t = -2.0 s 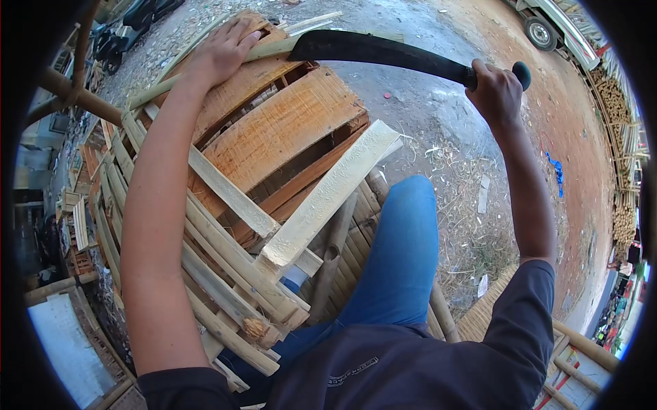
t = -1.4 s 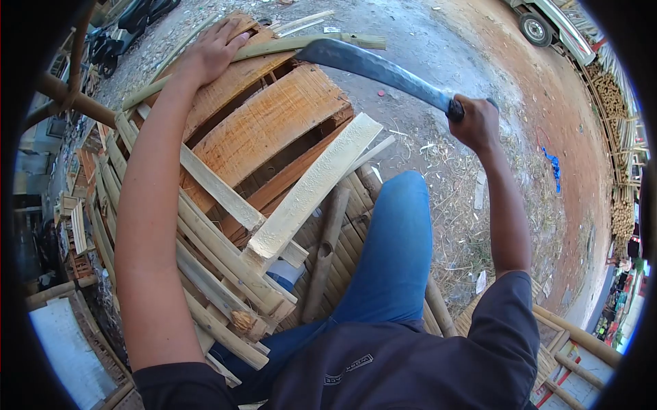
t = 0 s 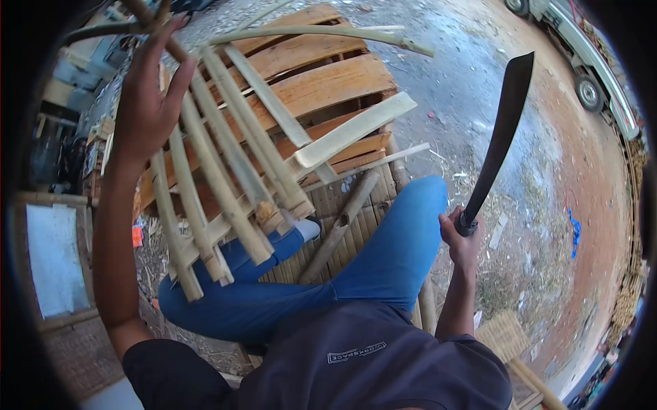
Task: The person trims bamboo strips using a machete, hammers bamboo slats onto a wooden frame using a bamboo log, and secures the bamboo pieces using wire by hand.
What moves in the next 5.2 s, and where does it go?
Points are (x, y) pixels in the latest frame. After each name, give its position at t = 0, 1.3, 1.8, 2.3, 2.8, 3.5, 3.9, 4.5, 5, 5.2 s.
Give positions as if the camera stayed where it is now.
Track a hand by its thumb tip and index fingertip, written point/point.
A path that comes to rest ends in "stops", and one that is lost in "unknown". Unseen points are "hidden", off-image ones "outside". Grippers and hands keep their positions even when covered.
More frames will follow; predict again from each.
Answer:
machete with dark curved blade: (503, 138) (176, 254) hidden hidden hidden hidden hidden hidden hidden hidden
short thick bamboo log with a hole: (341, 224) (341, 224) (341, 224) (340, 223) (427, 184) (451, 46) (422, 39) (437, 62) (448, 64) (415, 72)
bamboo slat frame with protruding legs: (228, 143) (228, 143) (228, 143) (228, 143) (228, 143) (235, 139) (231, 141) (232, 147) (240, 145) (244, 146)
left hand: (190, 55)/(186, 18) (227, 306)/(223, 310) (257, 306)/(252, 309) (237, 301)/(233, 304) (161, 137)/(157, 118) (368, 42)/(361, 29) (338, 54)/(330, 39) (333, 51)/(323, 28) (334, 52)/(320, 25) (319, 37)/(312, 29)
right hand: (440, 216)/(450, 231) (331, 240)/(331, 243) (314, 240)/(328, 247) (318, 236)/(320, 239) (393, 190)/(395, 192) (427, 49)/(427, 53) (397, 65)/(404, 68) (423, 88)/(438, 84) (457, 104)/(475, 90) (442, 114)/(457, 88)

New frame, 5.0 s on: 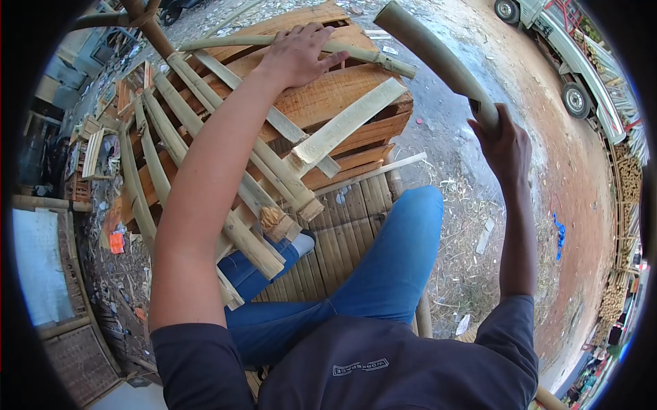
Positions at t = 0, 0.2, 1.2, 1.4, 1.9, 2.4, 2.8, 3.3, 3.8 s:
short thick bamboo log with a hole: (460, 78) (429, 86) (454, 79) (459, 80) (432, 73) (448, 69) (463, 64) (448, 71) (458, 70)
left hand: (345, 56)/(329, 26) (331, 39)/(320, 29) (347, 51)/(328, 32) (341, 50)/(319, 35) (337, 44)/(328, 20) (337, 45)/(326, 29) (335, 38)/(331, 24) stops
right hand: (472, 122)/(490, 109) (463, 134)/(480, 109) (468, 122)/(479, 96) (469, 122)/(480, 98) (460, 117)/(466, 83) (468, 115)/(476, 80) (474, 108)/(483, 77) (468, 117)/(477, 85) (469, 115)/(479, 87)

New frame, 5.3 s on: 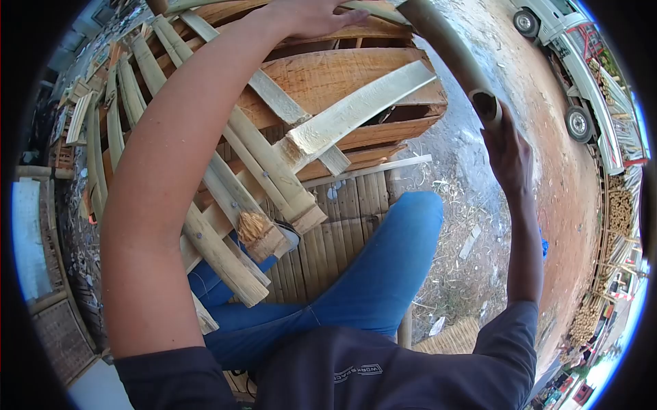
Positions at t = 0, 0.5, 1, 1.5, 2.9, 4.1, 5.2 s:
short thick bamboo log with a hole: (469, 76) (486, 78) (483, 80) (518, 125) (476, 145) (483, 166) (427, 184)
bamboo slat frame with protruding legs: (210, 138) (208, 137) (211, 136) (213, 135) (217, 122) (193, 105) (189, 121)
left hand: (368, 14)/outside (372, 21)/outside (364, 10)/outside (366, 12)/outside (365, 11)/outside (360, 7)/outside (296, 2)/outside
right hand: (485, 137)/(502, 103) (485, 125)/(507, 98) (485, 127)/(504, 98) (523, 140)/(506, 127) (473, 138)/(471, 122) (473, 171)/(474, 167) (427, 192)/(420, 170)

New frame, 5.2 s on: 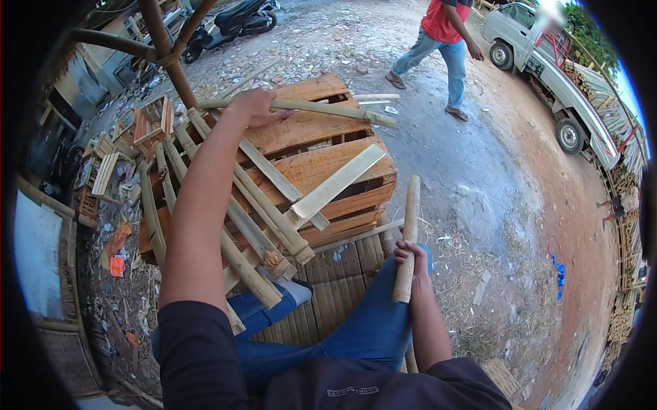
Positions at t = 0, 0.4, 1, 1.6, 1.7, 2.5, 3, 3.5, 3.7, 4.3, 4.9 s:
short thick bamboo log with a hole: (409, 238) (410, 238) (419, 234) (383, 149) (388, 148) outside (356, 46) (361, 100) (359, 137) (372, 154) (347, 119)
bamboo slat frame with protruding legs: (226, 200) (222, 194) (199, 180) (184, 181) (176, 177) hidden (132, 79) (133, 198) (145, 233) (184, 224) (184, 195)
left hand: (291, 114)/(269, 104) (266, 78)/(254, 76) (226, 32)/(218, 30) (191, 12)/(185, 6) outside unknown
right hand: (408, 243)/(402, 228) (403, 248)/(403, 230) (407, 255)/(405, 237) (368, 172)/(350, 136) (372, 171)/(348, 128) outside (345, 55)/(333, 37) (365, 107)/(335, 91) (371, 138)/(332, 125) (373, 136)/(337, 129) (342, 100)/(316, 89)

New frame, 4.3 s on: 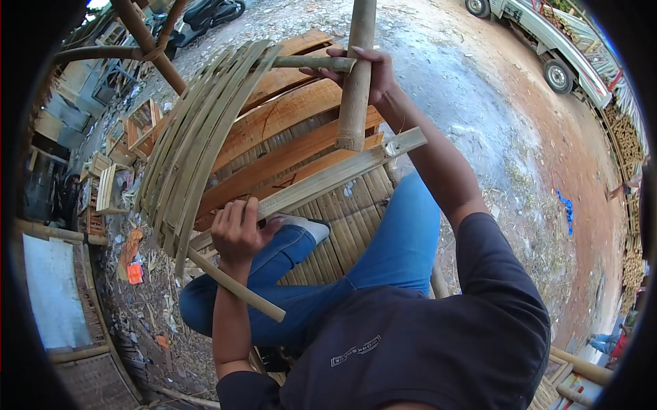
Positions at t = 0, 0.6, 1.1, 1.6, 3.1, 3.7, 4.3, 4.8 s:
short thick bamboo log with a hole: (359, 64) (335, 43) (333, 37) (337, 45) (411, 54) (408, 57) (419, 79) (473, 132)
bamboo slat frame with protruding legs: (207, 138) (201, 124) (194, 122) (196, 136) (216, 90) (239, 84) (237, 89) (245, 83)
left hand: (280, 214)/(254, 200) (270, 175)/(247, 172) (274, 180)/(250, 172) (280, 263)/(273, 244) (148, 164)/(149, 165) (173, 139)/(176, 142) (170, 134)/(168, 148) (175, 107)/(162, 102)
right hand: (358, 49)/(328, 51) (329, 28)/(305, 27) (330, 25)/(306, 22) (334, 34)/(308, 29) (409, 51)/(382, 31) (401, 54)/(384, 42) (408, 71)/(394, 61) (464, 134)/(456, 123)

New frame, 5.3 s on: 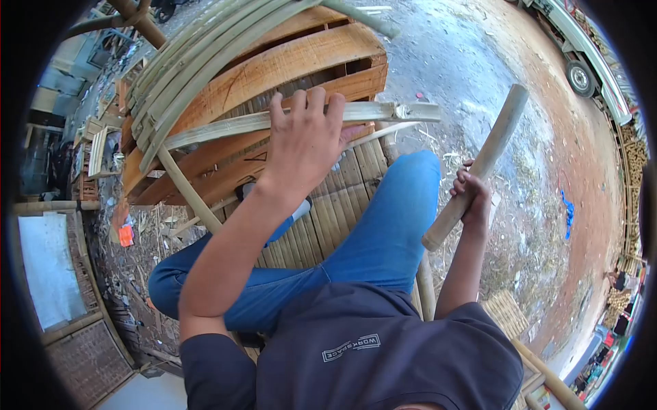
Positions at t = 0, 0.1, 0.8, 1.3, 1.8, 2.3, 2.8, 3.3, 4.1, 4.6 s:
short thick bamboo log with a hole: (483, 166) (477, 167) (474, 171) (463, 171) (443, 162) (423, 167) (428, 168) (434, 174) stops
bamboo slat frame with protruding legs: (200, 61) (200, 59) (198, 48) (205, 53) (206, 50) (204, 53) (207, 49) (228, 40) (240, 33) (226, 36)
left hand: (355, 129)/(332, 99) (354, 114)/(329, 97) (355, 50)/(332, 35) (338, 26)/(337, 30) (349, 41)/(343, 38) (347, 40)/(343, 40) (352, 51)/(343, 40) (363, 60)/(355, 45) (365, 69)/(354, 45) (366, 65)/(352, 47)
right hand: (466, 175)/(466, 164) (462, 176)/(462, 165) (460, 179)/(459, 172) (449, 174)/(453, 168) (435, 166)/(436, 165) (410, 173)/(417, 165) (421, 169)/(423, 166) (437, 167)/(428, 166) stops

